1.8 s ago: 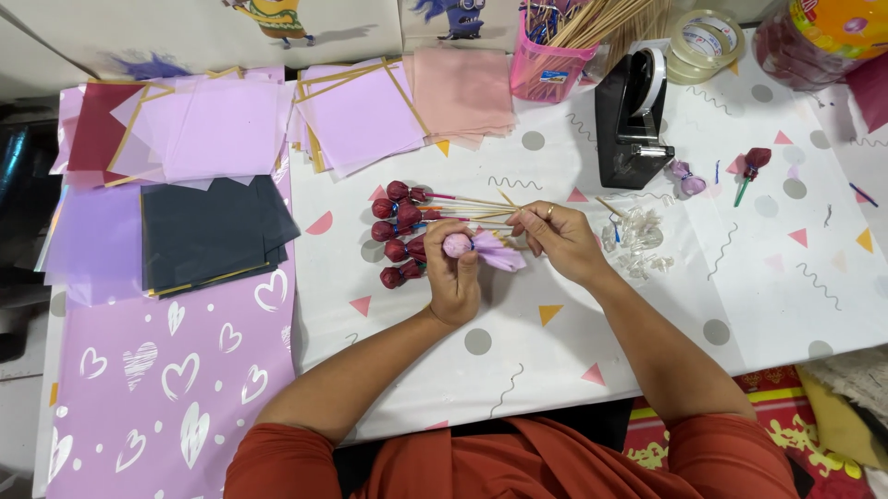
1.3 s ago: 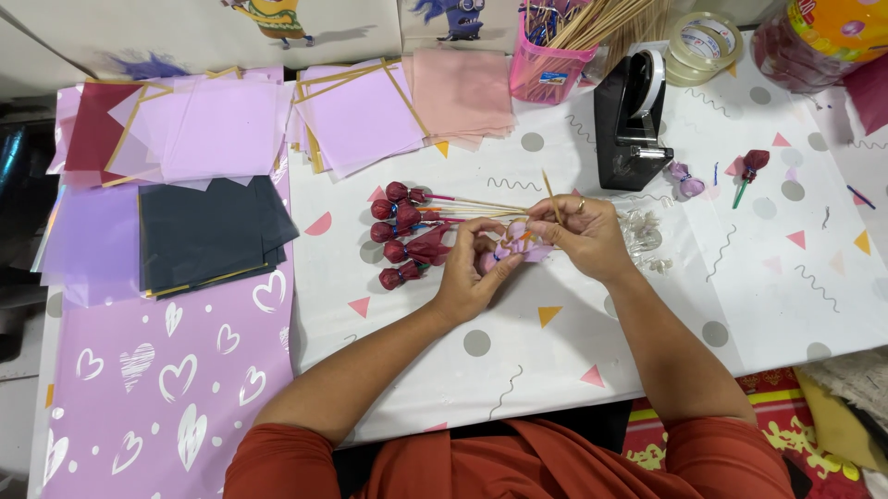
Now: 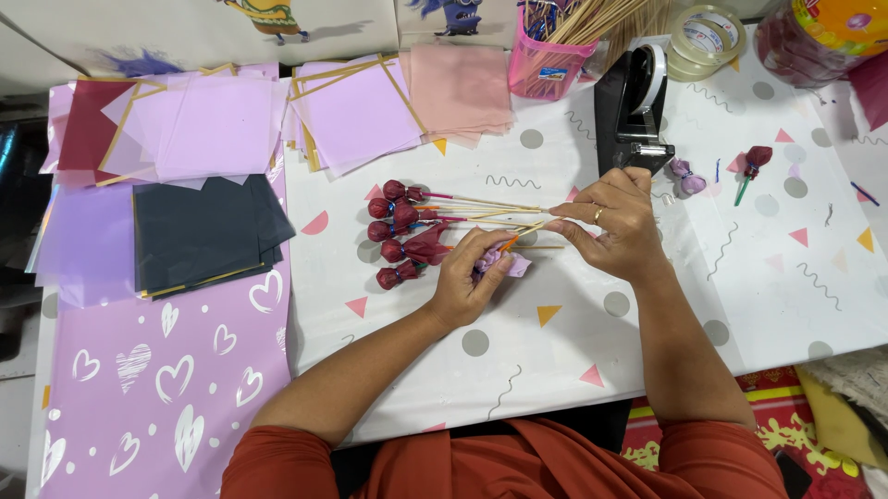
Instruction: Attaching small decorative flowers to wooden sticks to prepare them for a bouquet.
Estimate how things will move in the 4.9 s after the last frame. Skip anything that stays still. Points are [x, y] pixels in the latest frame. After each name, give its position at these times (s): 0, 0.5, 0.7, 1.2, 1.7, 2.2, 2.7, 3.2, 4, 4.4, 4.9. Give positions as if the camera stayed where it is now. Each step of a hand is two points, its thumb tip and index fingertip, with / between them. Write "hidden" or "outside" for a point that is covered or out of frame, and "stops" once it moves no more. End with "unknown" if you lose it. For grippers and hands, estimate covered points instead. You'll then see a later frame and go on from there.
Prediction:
lilac paper-wrapped flower: [497, 261] [500, 267] [499, 268] [501, 279] [508, 284] [506, 279] [509, 271] [500, 270] stops
wooden skewer: [547, 223] [544, 232] [541, 235] [586, 219] [585, 222] [580, 224] [567, 218] [583, 204] stops
left hand: [509, 257]/[515, 233] [508, 254]/[517, 239] [511, 258]/[514, 247] [512, 260]/[517, 262] [504, 268]/[511, 263] [498, 269]/[504, 256] [510, 256]/[506, 246] [512, 256]/[512, 253] stops
right hand: [542, 214]/[554, 213] [534, 225]/[549, 229] [533, 226]/[548, 230] [530, 237]/[546, 241] [523, 242]/[544, 247] [520, 240]/[543, 247] [562, 206]/[571, 182] [668, 131]/[665, 136] [667, 148]/[662, 156] [662, 171]/[666, 179] [655, 178]/[659, 184]

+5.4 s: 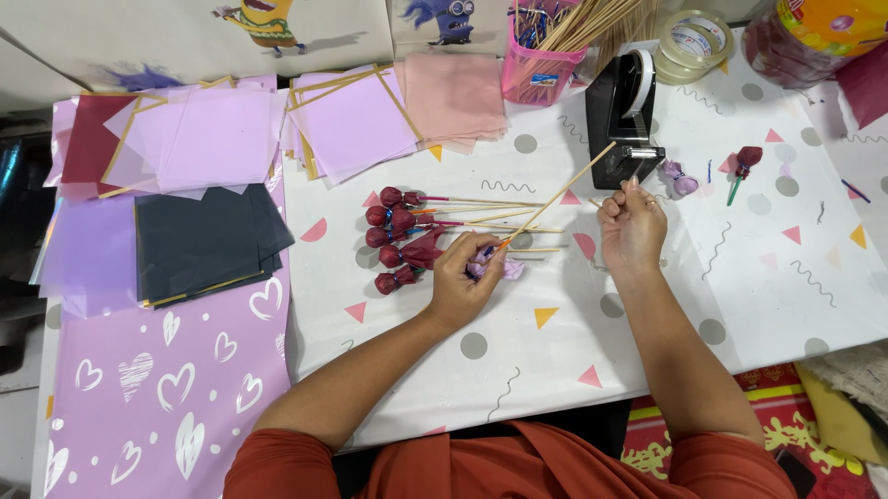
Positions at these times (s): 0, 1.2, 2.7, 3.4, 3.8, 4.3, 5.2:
lilac paper-wrapped flower: [490, 263] [489, 261] [494, 268] [500, 279] [500, 281] [497, 270] [499, 265]
wooden skewer: [561, 193] [553, 186] [565, 194] [589, 216] [590, 224] [574, 208] [568, 200]
left hand: [501, 251]/[501, 244] [494, 251]/[493, 227] [499, 253]/[508, 239] [512, 262]/[519, 257] [512, 266]/[517, 260] [502, 255]/[508, 250] [497, 253]/[504, 250]
right hand: [635, 180]/[628, 188] [522, 240]/[524, 246] [519, 236]/[521, 238] [519, 235]/[522, 237] [519, 245]/[515, 237] [525, 232]/[531, 198] [523, 251]/[519, 251]

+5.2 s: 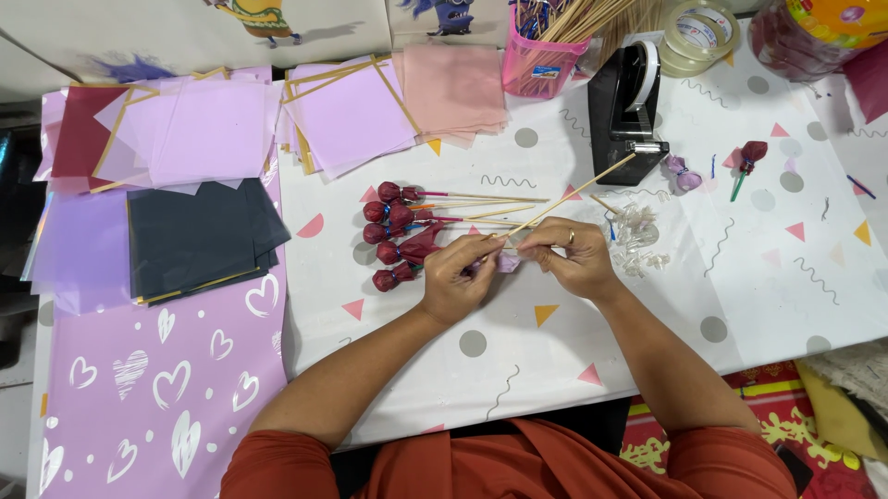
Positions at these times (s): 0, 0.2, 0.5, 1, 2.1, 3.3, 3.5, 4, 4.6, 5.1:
wooden skewer: [570, 195] [573, 197] [576, 201] [575, 198] [572, 212] [571, 198] [572, 198] [572, 201] [574, 231] [581, 227]
left hand: [497, 250]/[505, 247] [494, 250]/[502, 251] [497, 252]/[501, 250] [501, 253]/[505, 247] [504, 252]/[506, 243] [499, 248]/[501, 245] [494, 246]/[499, 248] [495, 248]/[500, 252] [509, 258]/[509, 263] [511, 273]/[516, 270]
right hand: [524, 247]/[519, 248] [528, 246]/[522, 251] [529, 241]/[522, 247] [536, 220]/[523, 225] [514, 235]/[515, 234] [530, 248]/[532, 250] [518, 242]/[513, 236] [513, 248]/[505, 233] [528, 234]/[531, 211] [518, 238]/[523, 244]

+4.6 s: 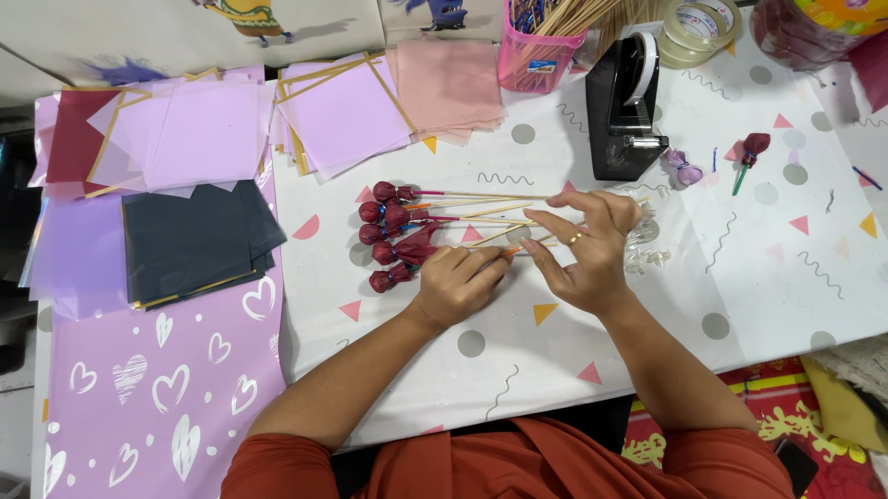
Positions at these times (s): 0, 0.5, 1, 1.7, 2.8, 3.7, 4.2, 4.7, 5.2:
lilac paper-wrapped flower: hidden hidden [504, 269] [498, 254] [495, 252] [491, 256] [499, 277] [506, 259] [503, 246]
wooden skewer: [572, 230] [579, 226] [581, 223] [568, 201] [563, 191] [565, 190] [579, 196] [609, 184] [612, 179]
left hand: [506, 259]/[506, 263] [508, 273]/[514, 270] [504, 263]/[509, 262] [493, 249]/[497, 253] [488, 243]/[494, 248] [485, 245]/[493, 249] [505, 259]/[503, 256] [484, 258]/[495, 218] [504, 258]/[507, 230]
right hand: [524, 234]/[527, 211] [515, 238]/[520, 244] [519, 252]/[520, 258] [510, 247]/[510, 234] [509, 242]/[507, 233] [508, 238]/[510, 242] [523, 248]/[521, 223] [537, 230]/[534, 230] [541, 228]/[532, 228]

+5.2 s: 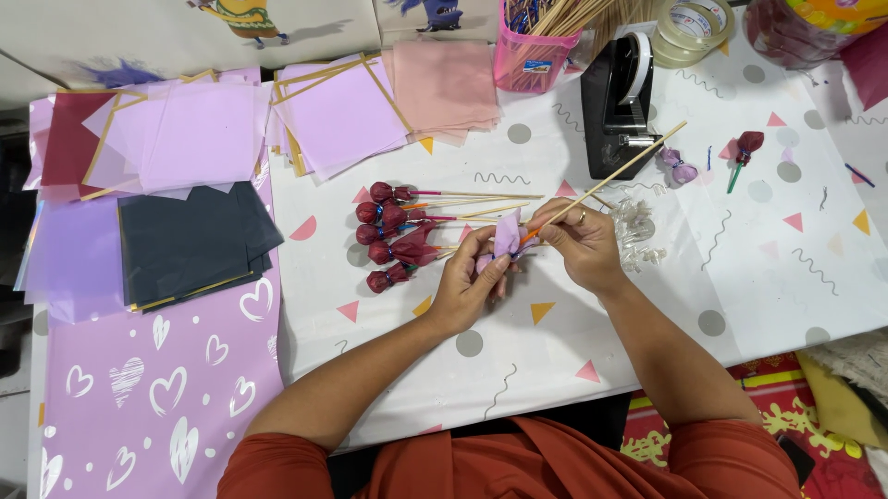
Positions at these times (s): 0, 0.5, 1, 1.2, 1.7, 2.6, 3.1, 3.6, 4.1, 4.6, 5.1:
lilac paper-wrapped flower: [501, 245] [509, 248] [482, 238] [441, 225] [285, 159] [260, 199] [330, 226] [336, 222] [346, 223] stops
wooden skewer: [609, 179] [627, 179] [593, 187] [573, 185] [360, 67] [375, 192] [405, 312] [423, 275] stops
maroon flower with paper skirt on a stick: [397, 249] [397, 249] [397, 249] [397, 249] [397, 249] [394, 249] [404, 234] [377, 227] [371, 248] [369, 257] [360, 253]
left hand: [502, 257]/[505, 230] [510, 262]/[493, 228] [483, 248]/[467, 229] [443, 231]/[429, 211] [242, 170]/[274, 159] [249, 183]/[250, 196] [290, 202]/[309, 195] [303, 239]/[327, 194] [334, 218]/[320, 193] [324, 217]/[321, 186] [345, 210]/[320, 191]
right hand: [539, 227]/[530, 228] [546, 211]/[557, 227] [553, 214]/[546, 235] [501, 233]/[508, 224] [437, 305]/[436, 302] [416, 271]/[410, 258] [443, 245]/[447, 243] [438, 267]/[417, 251] [415, 283]/[413, 254] [416, 277]/[406, 262] [421, 269]/[409, 253]

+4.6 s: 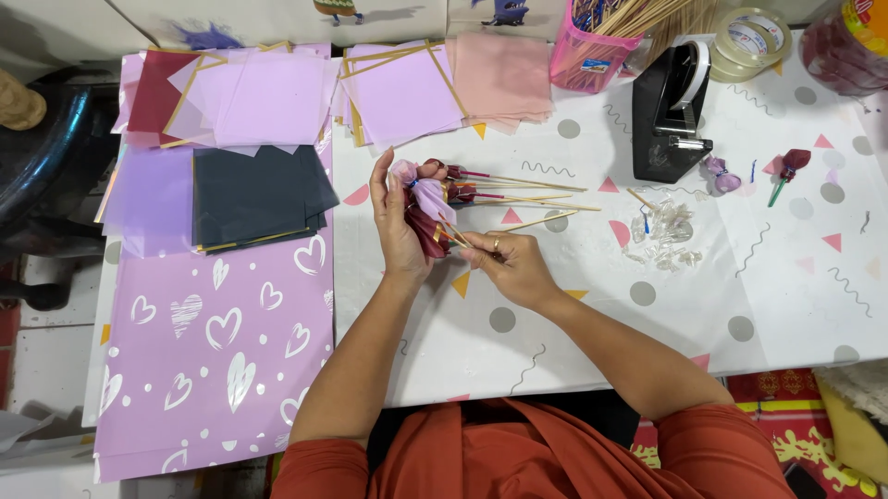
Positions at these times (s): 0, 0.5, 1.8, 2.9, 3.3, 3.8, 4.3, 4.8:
lilac paper-wrapped flower: [419, 186] [412, 188] [394, 182] [416, 175] [399, 192] [399, 198] [399, 196] [393, 191]
wooden skewer: [476, 245] [469, 249] [464, 235] [470, 233] [456, 251] [452, 254] [472, 269] hidden
maroon flower with paper skirt on a stick: [420, 226] [413, 221] [406, 217] [408, 213] [388, 214] [391, 215] [394, 216] hidden
maroon flower with pink stem on a stick: [444, 169] [444, 169] [444, 169] [444, 169] [444, 169] [444, 169] [447, 173] [397, 201]
left hand: [392, 179]/[390, 151] [409, 175]/[388, 156] [413, 175]/[377, 158] [361, 179]/[378, 148] [399, 172]/[385, 157] [372, 176]/[378, 167] [357, 176]/[376, 166] [342, 189]/[377, 169]
right hand: [465, 248]/[457, 233] [470, 240]/[461, 225] [469, 246]/[455, 235] [475, 240]/[472, 258] [458, 252]/[466, 276] [457, 250]/[449, 254] [503, 196]/[505, 196] [464, 255]/[446, 237]

